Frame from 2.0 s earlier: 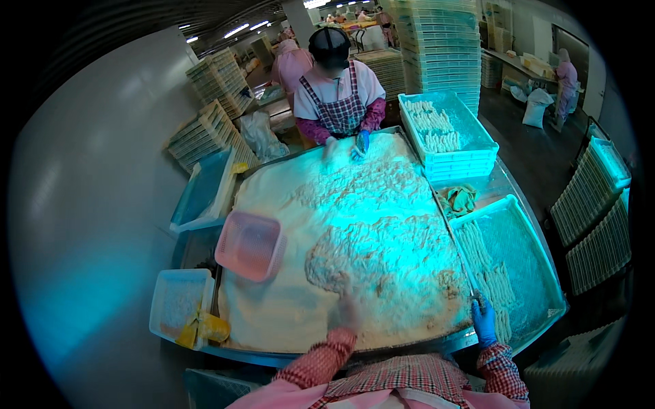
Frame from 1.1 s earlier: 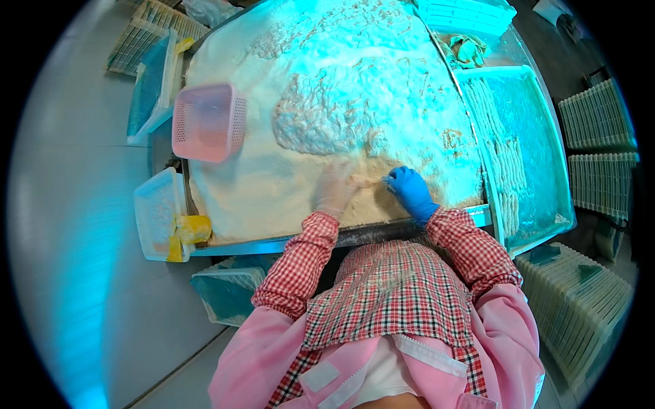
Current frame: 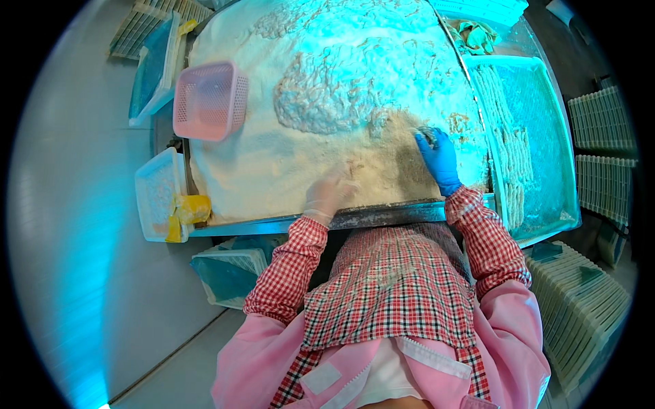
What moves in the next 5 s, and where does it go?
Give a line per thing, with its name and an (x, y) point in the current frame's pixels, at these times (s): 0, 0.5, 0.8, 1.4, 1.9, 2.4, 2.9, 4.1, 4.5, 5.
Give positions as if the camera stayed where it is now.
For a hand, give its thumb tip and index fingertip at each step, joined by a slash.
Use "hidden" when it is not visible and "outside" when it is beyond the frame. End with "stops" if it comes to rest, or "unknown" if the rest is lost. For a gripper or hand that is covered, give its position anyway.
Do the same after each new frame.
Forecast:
flour-coated food strip: (350, 170) (362, 158) (368, 161) (409, 162) (455, 174) (494, 186) (522, 203) hidden hidden hidden
flour-coated food strip: hidden hidden hidden hidden hidden hidden hidden (400, 179) (408, 168) (431, 177)
left hand: (345, 179)/(341, 167) (369, 165)/(363, 152) (378, 166)/(368, 161) (405, 173)/(404, 155) (429, 159)/(426, 133) (397, 135)/(383, 112) (369, 125)/(365, 114) (383, 163)/(385, 142) (411, 177)/(406, 160) (429, 151)/(418, 127)
right hand: (416, 136)/(419, 130) (442, 138)/(448, 119) (429, 151)/(415, 138) (424, 151)/(407, 144) (438, 156)/(426, 140) (506, 175)/(493, 169) (543, 198)/(532, 192) (413, 186)/(403, 176) (419, 160)/(412, 159) (450, 161)/(438, 154)

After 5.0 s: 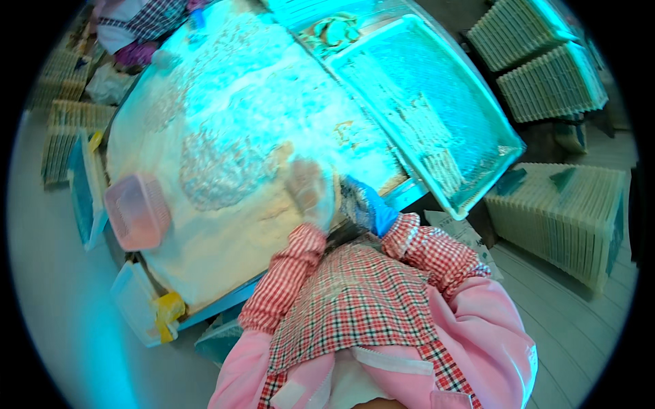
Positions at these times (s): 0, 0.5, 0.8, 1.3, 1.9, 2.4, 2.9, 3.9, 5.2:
flour-coated food strip: (340, 197) (460, 160) (458, 164) hidden hidden hidden hidden hidden hidden
flour-coated food strip: hidden hidden hidden (264, 183) (255, 229) (270, 191) (262, 209) (290, 192) (295, 197)
left hand: (329, 174)/(309, 157) (275, 189)/(260, 179) (268, 174)/(258, 167) (267, 183)/(259, 180) (264, 236)/(257, 234) (272, 196)/(265, 193) (268, 218)/(257, 211) (297, 196)/(286, 190) (291, 198)/(276, 183)
right hand: (349, 175)/(336, 174) (471, 144)/(460, 143) (475, 154)/(467, 152) (433, 149)/(432, 135) (318, 185)/(309, 177) (327, 173)/(309, 154) (320, 188)/(315, 176) (334, 172)/(330, 168) (304, 196)/(296, 193)

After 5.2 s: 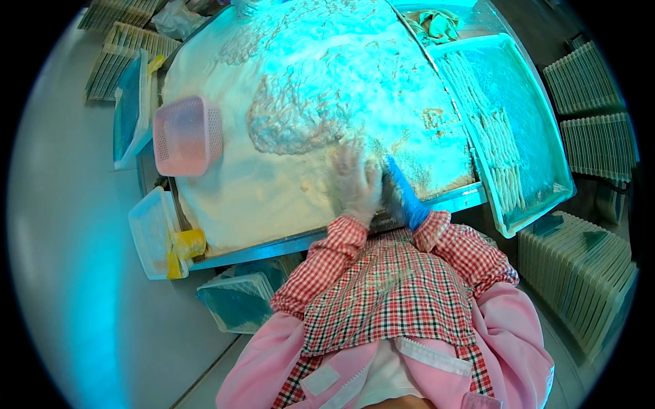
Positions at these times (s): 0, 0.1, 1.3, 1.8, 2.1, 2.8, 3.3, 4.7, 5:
flour-coated food strip: (372, 164) hidden hidden (411, 156) (453, 150) (522, 144) (522, 143) hidden hidden
flour-coated food strip: hidden hidden hidden hidden hidden hidden hidden (392, 143) (434, 111)
left hand: (369, 163)/(359, 143) (403, 173)/(397, 147) (416, 160)/(410, 133) (386, 160)/(374, 138) (401, 153)/(392, 132) (360, 90)/(353, 78) (372, 112)/(367, 102) (396, 153)/(386, 128) (420, 140)/(408, 113)
right hand: (381, 166)/(369, 162) (406, 167)/(390, 145) (417, 154)/(402, 136) (421, 147)/(406, 151) (414, 152)/(396, 150) (527, 126)/(518, 128) (533, 134)/(530, 131) (400, 147)/(387, 148) (423, 134)/(402, 133)

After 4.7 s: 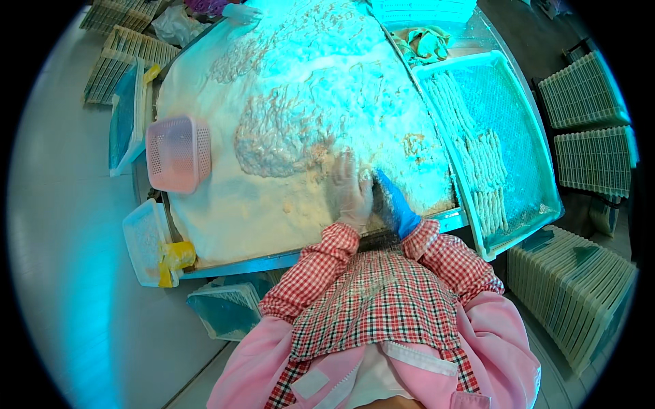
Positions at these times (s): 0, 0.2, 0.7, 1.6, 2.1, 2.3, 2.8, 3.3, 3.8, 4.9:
flour-coated food strip: (366, 172) (411, 137) (471, 92) (464, 104) (464, 104) (464, 104) (464, 104) (464, 104) hidden hidden
flour-coated food strip: hidden hidden hidden (353, 188) (339, 174) (351, 175) (382, 178) (412, 177) (470, 105) hidden
left hand: (373, 180)/(363, 156) (397, 165)/(386, 139) (330, 93)/(324, 83) (332, 177)/(334, 166) (342, 182)/(333, 171) (351, 182)/(343, 163) (379, 194)/(374, 174) (401, 148)/(387, 124) (326, 95)/(328, 84) (322, 195)/(318, 187)
right hand: (378, 172)/(366, 172) (401, 160)/(381, 158) (476, 90)/(469, 93) (523, 210)/(533, 204) (484, 249)/(485, 243) (499, 242)/(512, 237) (386, 166)/(379, 169) (425, 158)/(412, 155) (476, 84)/(466, 88) (382, 174)/(376, 165)

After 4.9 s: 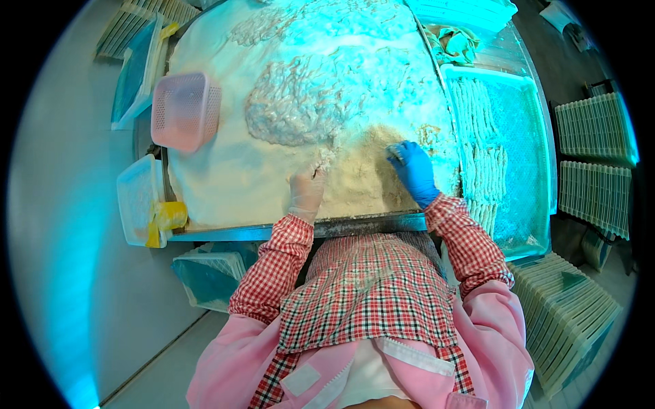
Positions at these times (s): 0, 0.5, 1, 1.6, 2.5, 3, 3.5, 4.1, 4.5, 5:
flour-coated food strip: (324, 161) (319, 182) (348, 187) (330, 167) (354, 175) (366, 179) (385, 190) (514, 174) (504, 171) (504, 171)
left hand: (329, 170)/(326, 161) (322, 188)/(322, 177) (353, 189)/(347, 179) (343, 170)/(341, 162) (383, 175)/(382, 147) (351, 181)/(344, 162) (382, 173)/(374, 143) (329, 152)/(317, 143) (314, 182)/(308, 180) (312, 182)/(308, 171)
right hand: (393, 160)/(388, 150) (375, 168)/(369, 155) (372, 175)/(362, 176) (389, 151)/(377, 144) (388, 172)/(376, 159) (384, 162)/(371, 166) (399, 168)/(382, 164) (523, 166)/(516, 160) (503, 169)/(500, 160) (349, 175)/(344, 156)

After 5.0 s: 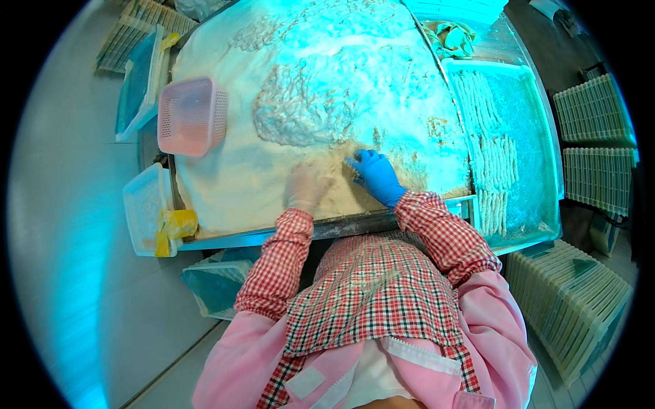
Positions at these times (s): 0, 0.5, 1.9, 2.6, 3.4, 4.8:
flour-coated food strip: (338, 166) (337, 182) (367, 178) (499, 177) (511, 160) (517, 158)
flour-coated food strip: hidden hidden hidden hidden (331, 170) (325, 158)
left hand: (324, 181)/(319, 171) (325, 185)/(324, 175) (370, 187)/(360, 170) (334, 115)/(324, 105) (327, 174)/(320, 170) (329, 166)/(325, 160)
right hand: (360, 173)/(354, 154) (375, 186)/(364, 172) (377, 164)/(366, 171) (511, 163)/(499, 162) (513, 156)/(514, 147) (409, 147)/(406, 141)

